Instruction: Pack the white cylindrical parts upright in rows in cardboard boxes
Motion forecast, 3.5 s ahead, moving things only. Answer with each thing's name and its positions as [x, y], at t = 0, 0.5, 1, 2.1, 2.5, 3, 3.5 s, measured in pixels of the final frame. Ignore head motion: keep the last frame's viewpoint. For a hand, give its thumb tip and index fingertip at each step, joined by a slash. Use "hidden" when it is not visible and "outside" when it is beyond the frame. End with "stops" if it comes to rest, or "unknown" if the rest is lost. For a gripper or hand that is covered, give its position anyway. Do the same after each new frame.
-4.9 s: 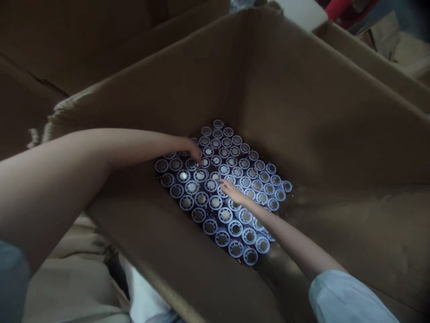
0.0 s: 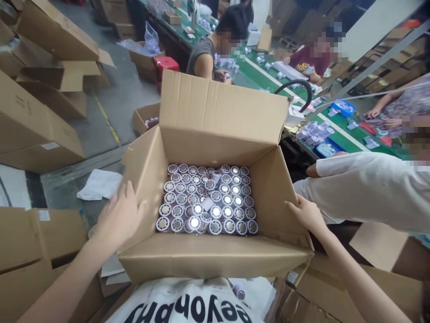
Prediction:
large open cardboard box of white parts: [212, 197] [204, 192] stops
white cylindrical part: [214, 179] [214, 179] [210, 180] [209, 188] [209, 188] hidden hidden
left hand: [142, 199]/[133, 184] [206, 185]/[207, 185] [218, 179]/[219, 169] [209, 193]/[209, 185] [210, 196]/[209, 183] [211, 199]/[211, 194] [198, 188]/[198, 190]
right hand: [287, 202]/[289, 197] [213, 207]/[206, 204] [204, 206]/[202, 201] [223, 222]/[214, 215] [209, 226]/[208, 217] [210, 222]/[205, 217] [213, 204]/[210, 205]

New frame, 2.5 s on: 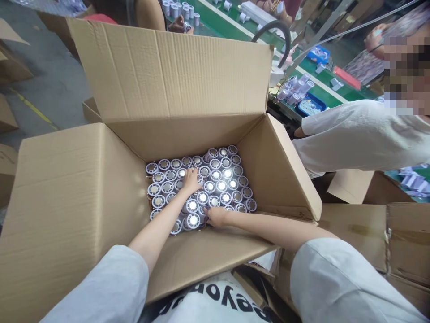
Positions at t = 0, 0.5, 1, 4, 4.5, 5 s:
left hand: [202, 188]/[198, 174] [204, 191]/[202, 185] [187, 183]/[188, 185] unknown
right hand: [208, 221]/[205, 211] [209, 216]/[202, 212] [207, 197]/[205, 199] [220, 201]/[211, 198] [321, 244]/[317, 236] [246, 252]/[252, 244]

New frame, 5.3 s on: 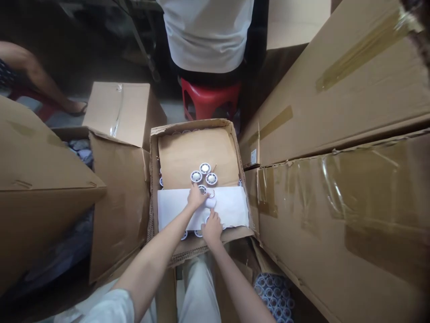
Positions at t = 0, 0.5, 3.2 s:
handful of white cylindrical parts: [202, 190] [196, 178] outside
handful of white cylindrical parts: [210, 210] [208, 191] outside
left hand: [208, 193]/[199, 185] [200, 183]/[195, 169] outside
right hand: [206, 224]/[211, 210] [203, 199]/[209, 185] outside

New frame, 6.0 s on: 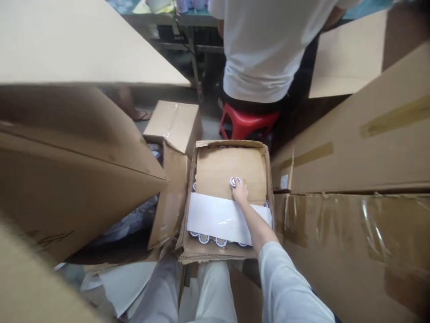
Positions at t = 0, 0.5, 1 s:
pair of white cylindrical parts: [235, 182] [158, 186] outside

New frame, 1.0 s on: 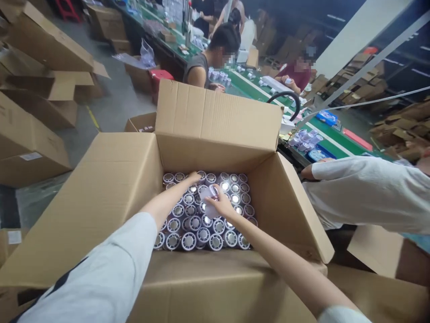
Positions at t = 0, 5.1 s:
left hand: [202, 177]/[203, 176] outside

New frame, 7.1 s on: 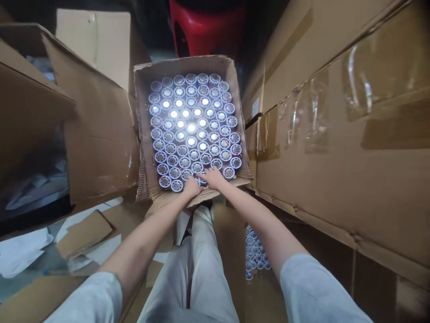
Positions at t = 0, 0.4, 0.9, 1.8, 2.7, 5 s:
handful of white cylindrical parts: hidden [193, 183] [189, 185] [158, 186] [174, 172] [75, 301]
handful of white cylindrical parts: hidden hidden [217, 178] [217, 178] [221, 175] [241, 225]
left hand: [204, 189]/[195, 180] [199, 186]/[188, 178] [191, 187]/[183, 179] [155, 186]/[153, 187] [182, 178]/[175, 165] [43, 308]/[89, 215]
right hand: [208, 184]/[199, 176] [207, 180]/[201, 170] [200, 176]/[191, 167] [177, 188]/[173, 188] [216, 176]/[218, 163] [241, 245]/[257, 215]

